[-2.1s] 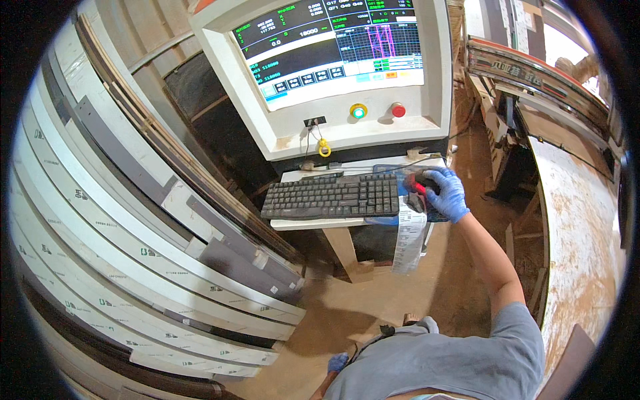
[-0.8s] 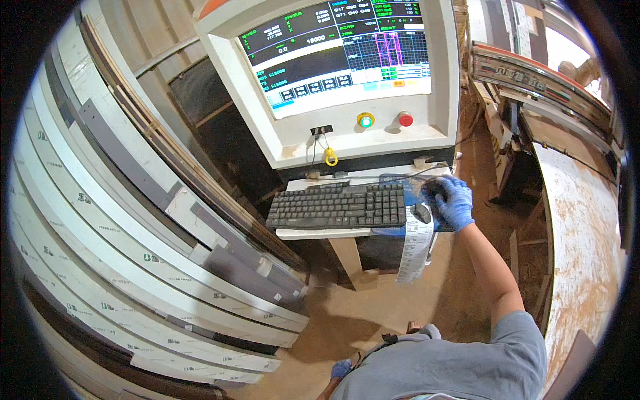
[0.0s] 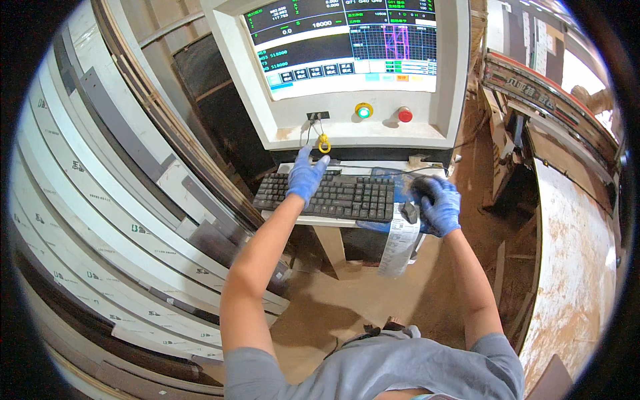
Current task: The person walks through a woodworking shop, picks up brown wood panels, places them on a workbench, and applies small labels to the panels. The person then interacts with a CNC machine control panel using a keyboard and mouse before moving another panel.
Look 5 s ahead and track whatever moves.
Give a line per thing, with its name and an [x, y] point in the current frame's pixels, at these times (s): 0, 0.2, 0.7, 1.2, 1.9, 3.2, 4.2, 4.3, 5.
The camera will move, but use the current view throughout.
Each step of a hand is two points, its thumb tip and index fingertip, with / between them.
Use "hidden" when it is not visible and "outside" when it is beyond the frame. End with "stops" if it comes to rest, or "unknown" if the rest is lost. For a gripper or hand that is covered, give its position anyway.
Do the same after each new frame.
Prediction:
USB stick with yellow ring tag: [324, 144] [327, 137] [336, 142] [364, 166] stops
left hand: [327, 158]/[310, 146] [335, 137]/[317, 131] [320, 126]/[325, 127] [321, 128]/[307, 126] [313, 123]/[304, 127] [334, 368]/[394, 359] [358, 294]/[360, 284] [354, 285]/[356, 273] [326, 121]/[314, 127]

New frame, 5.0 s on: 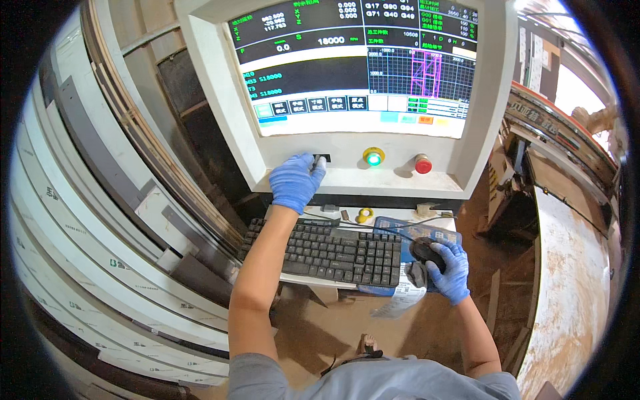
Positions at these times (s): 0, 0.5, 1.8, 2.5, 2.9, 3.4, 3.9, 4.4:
black USB cable plug: [315, 162] [366, 239] [231, 220] [224, 219] [306, 171] [306, 165] [307, 163] [314, 162]
left hand: [323, 163]/[308, 168] [366, 242]/[364, 237] [237, 234]/[238, 230] [231, 213]/[232, 224] [303, 176]/[293, 185] [308, 166]/[298, 175] [315, 160]/[301, 168] [301, 258]/[295, 253]
right hand: [430, 264]/[436, 246] [431, 265]/[437, 249] [437, 273]/[446, 256] [434, 269]/[444, 250] [433, 266]/[441, 249] [432, 266]/[438, 249] stops

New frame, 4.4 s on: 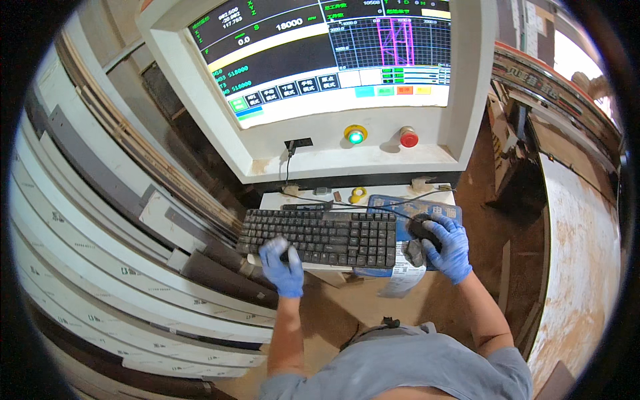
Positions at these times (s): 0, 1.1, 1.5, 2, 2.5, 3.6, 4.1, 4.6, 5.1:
left hand: [292, 247]/[285, 244] [309, 350]/[302, 344] [313, 344]/[302, 341] [314, 343]/[305, 340] stops

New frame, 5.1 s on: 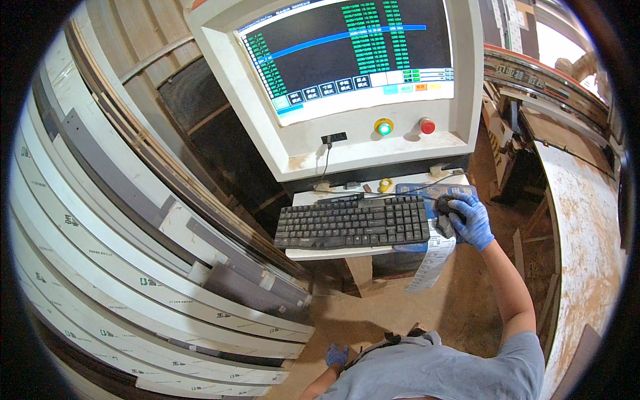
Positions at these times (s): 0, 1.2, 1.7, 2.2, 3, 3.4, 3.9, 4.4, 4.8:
black computer mouse: [447, 206] [443, 208] [439, 209] [434, 203] hidden hidden hidden hidden hidden
left hand: [348, 346]/[338, 344] [358, 342]/[349, 340] [372, 321]/[365, 316] [362, 319]/[361, 315] [518, 363]/[524, 356] [577, 337]/[584, 327] [572, 348]/[575, 337] outside/[534, 399] unknown
right hand: [454, 215]/[452, 204] [452, 214]/[451, 201] [456, 213]/[459, 201] [453, 339]/[459, 335] outside unknown

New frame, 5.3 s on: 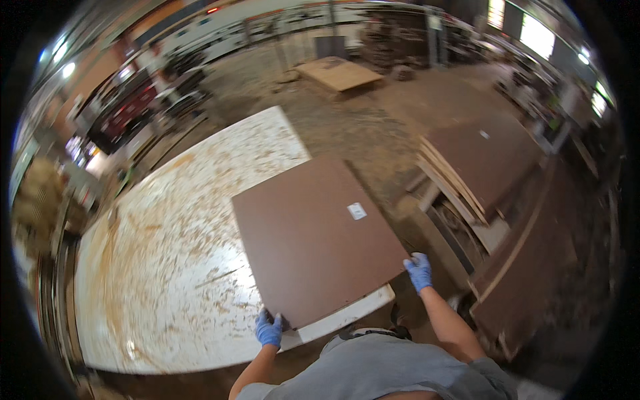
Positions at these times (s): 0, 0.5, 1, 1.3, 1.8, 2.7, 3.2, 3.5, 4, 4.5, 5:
square brown wood panel with white label: [315, 241] [310, 237] [309, 221] [297, 193] [280, 162] [291, 127] [326, 121] [337, 110] [345, 92] [349, 83] [349, 83]
left hand: [279, 315]/[265, 308] [288, 315]/[275, 318] [293, 295]/[289, 299] [287, 214]/[287, 217] [282, 156]/[283, 161] [270, 104]/[272, 108] [297, 88]/[298, 92] [312, 75]/[314, 77] [323, 59]/[324, 61] [315, 75]/[312, 79] [335, 66]/[333, 69]
right hand: [405, 260]/[410, 254] [393, 239]/[388, 245] [390, 204]/[386, 212] [362, 173]/[361, 184] [334, 128]/[335, 139] [326, 91]/[325, 97] [353, 95]/[351, 102] [360, 88]/[358, 91] [359, 71]/[357, 74] [344, 82]/[349, 87] [358, 76]/[361, 79]

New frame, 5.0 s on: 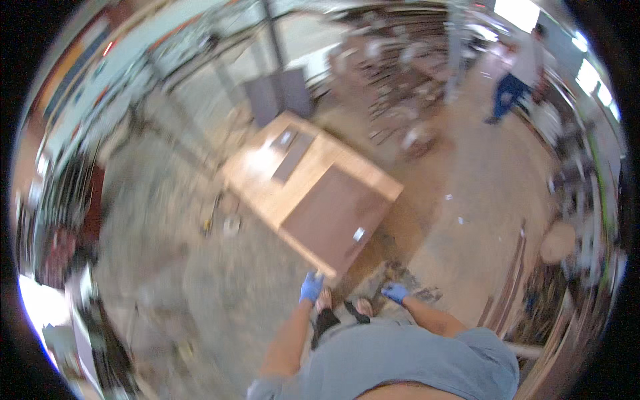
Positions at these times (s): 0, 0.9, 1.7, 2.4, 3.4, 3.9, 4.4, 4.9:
left hand: [322, 274]/[315, 272] outside outside outside outside unknown
right hand: [381, 292]/[385, 288] [328, 326]/[328, 322] [233, 370]/[234, 364] outside outside outside outside outside

